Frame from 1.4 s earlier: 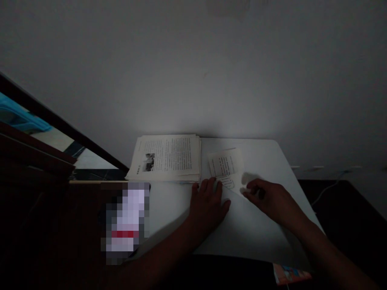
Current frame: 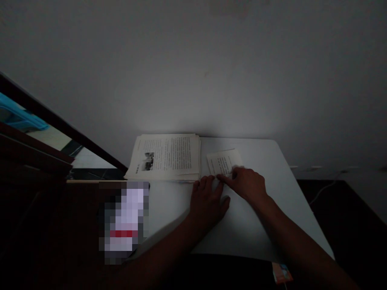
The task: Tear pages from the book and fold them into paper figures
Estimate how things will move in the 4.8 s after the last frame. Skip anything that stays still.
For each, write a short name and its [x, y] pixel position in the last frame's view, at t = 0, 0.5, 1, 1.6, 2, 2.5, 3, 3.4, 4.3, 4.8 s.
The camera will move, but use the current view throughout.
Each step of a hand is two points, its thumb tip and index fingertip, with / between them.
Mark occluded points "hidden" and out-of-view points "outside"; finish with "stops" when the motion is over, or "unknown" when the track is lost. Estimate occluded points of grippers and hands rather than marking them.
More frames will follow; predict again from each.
folded printed book page: [227, 171] [227, 171] [227, 171] [231, 176] [230, 171] [226, 170] [229, 179] stops
right hand: [221, 175]/[234, 179] [223, 174]/[235, 179] [221, 174]/[235, 178] [244, 169]/[248, 173] [221, 177]/[220, 178] [212, 170]/[220, 174] [211, 163]/[222, 170] [210, 154]/[220, 160] [219, 180]/[211, 172] [213, 168]/[208, 160]

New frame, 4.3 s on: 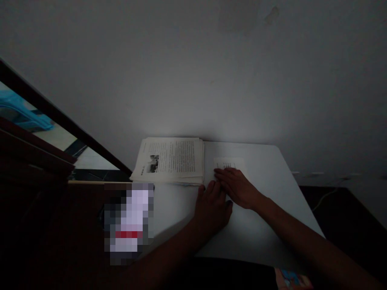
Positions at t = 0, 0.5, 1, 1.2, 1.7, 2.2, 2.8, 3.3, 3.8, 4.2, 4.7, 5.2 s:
folded printed book page: [233, 179] [233, 181] [233, 179] [234, 179] [233, 178] [234, 176] [236, 180] [236, 180] [237, 181] [238, 180] [240, 172] [244, 181]
left hand: [230, 203]/[227, 188] [231, 203]/[227, 187] [229, 199]/[227, 187] [230, 201]/[230, 188] [240, 216]/[241, 198] [249, 212]/[244, 199] [228, 190]/[228, 184] [227, 190]/[227, 184] [226, 190]/[227, 184] [226, 189]/[227, 185] [223, 180]/[218, 168] [216, 177]/[221, 174]
right hand: [222, 183]/[214, 176] [217, 171]/[211, 163] [234, 172]/[228, 167] [234, 182]/[229, 177] [233, 181]/[230, 176] [234, 181]/[230, 175] [244, 170]/[241, 167] [245, 168]/[245, 159] [244, 169]/[246, 158] [246, 169]/[250, 156] [258, 166]/[268, 156] [253, 179]/[252, 171]

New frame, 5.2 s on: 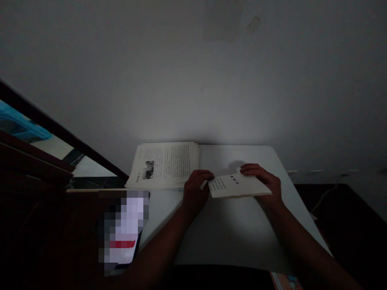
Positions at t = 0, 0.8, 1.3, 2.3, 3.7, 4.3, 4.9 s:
folded printed book page: [237, 185] [229, 184] [227, 178] [225, 174] [224, 174] [223, 172] [222, 166]
left hand: [210, 182]/[214, 179] [209, 189]/[212, 184] [210, 184]/[208, 184] [212, 184]/[207, 185] [211, 184]/[208, 185] [212, 182]/[209, 183] [214, 178]/[213, 181]
right hand: [246, 183]/[245, 175] [238, 189]/[233, 186] [237, 186]/[235, 184] [236, 182]/[238, 183] [235, 180]/[243, 181] [222, 189]/[220, 183] [222, 183]/[221, 182]

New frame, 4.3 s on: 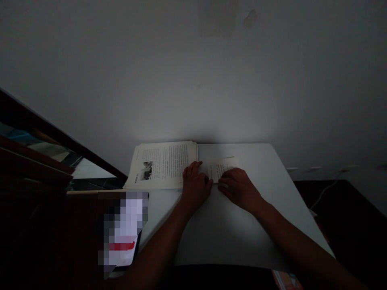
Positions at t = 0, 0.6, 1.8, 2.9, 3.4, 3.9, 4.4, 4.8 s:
folded printed book page: [222, 171] [221, 166] [220, 177] [216, 177] [217, 179] [216, 178] [229, 198] [230, 198]
right hand: [221, 188]/[219, 182] [221, 182]/[220, 182] [233, 179]/[234, 171] [218, 178]/[215, 175] [219, 177]/[217, 177] [221, 176]/[219, 175] [219, 182]/[218, 184] [216, 183]/[218, 182]

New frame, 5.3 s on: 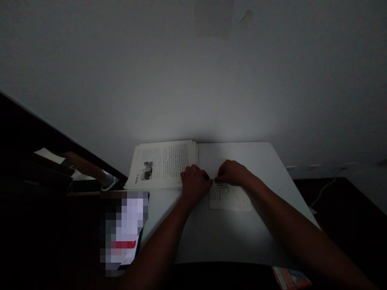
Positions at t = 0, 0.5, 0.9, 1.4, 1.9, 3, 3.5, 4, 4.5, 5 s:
folded printed book page: [230, 196] [229, 195] [229, 194] [230, 186] [222, 174] [225, 172] [223, 172] [215, 168] [225, 171] [227, 170]
left hand: [211, 181]/[208, 179] [211, 180]/[208, 179] [211, 180]/[208, 179] [213, 176]/[210, 175] [209, 173]/[209, 171] [215, 184]/[217, 184] [211, 179]/[212, 177] [206, 178]/[207, 176] [217, 186]/[222, 183] [223, 189]/[221, 175]
right hand: [216, 180]/[220, 180] [231, 180]/[234, 180] [244, 180]/[247, 182] [233, 175]/[231, 174] [232, 174]/[230, 172] [239, 173]/[236, 171] [241, 171]/[238, 168] [232, 178]/[235, 172] [234, 175]/[232, 170] [236, 174]/[231, 172]

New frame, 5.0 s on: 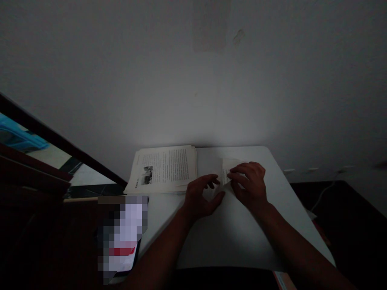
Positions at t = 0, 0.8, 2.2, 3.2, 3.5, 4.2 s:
folded printed book page: [226, 174] [212, 171] [219, 174] [225, 173] stops
left hand: [221, 193]/[219, 179] [204, 174]/[202, 175] [206, 184]/[206, 186] [226, 200]/[225, 185] [227, 201]/[225, 183] [228, 201]/[222, 181]
right hand: [234, 178]/[229, 177] [220, 196]/[216, 192] [224, 185]/[226, 188] [227, 177]/[230, 183] stops

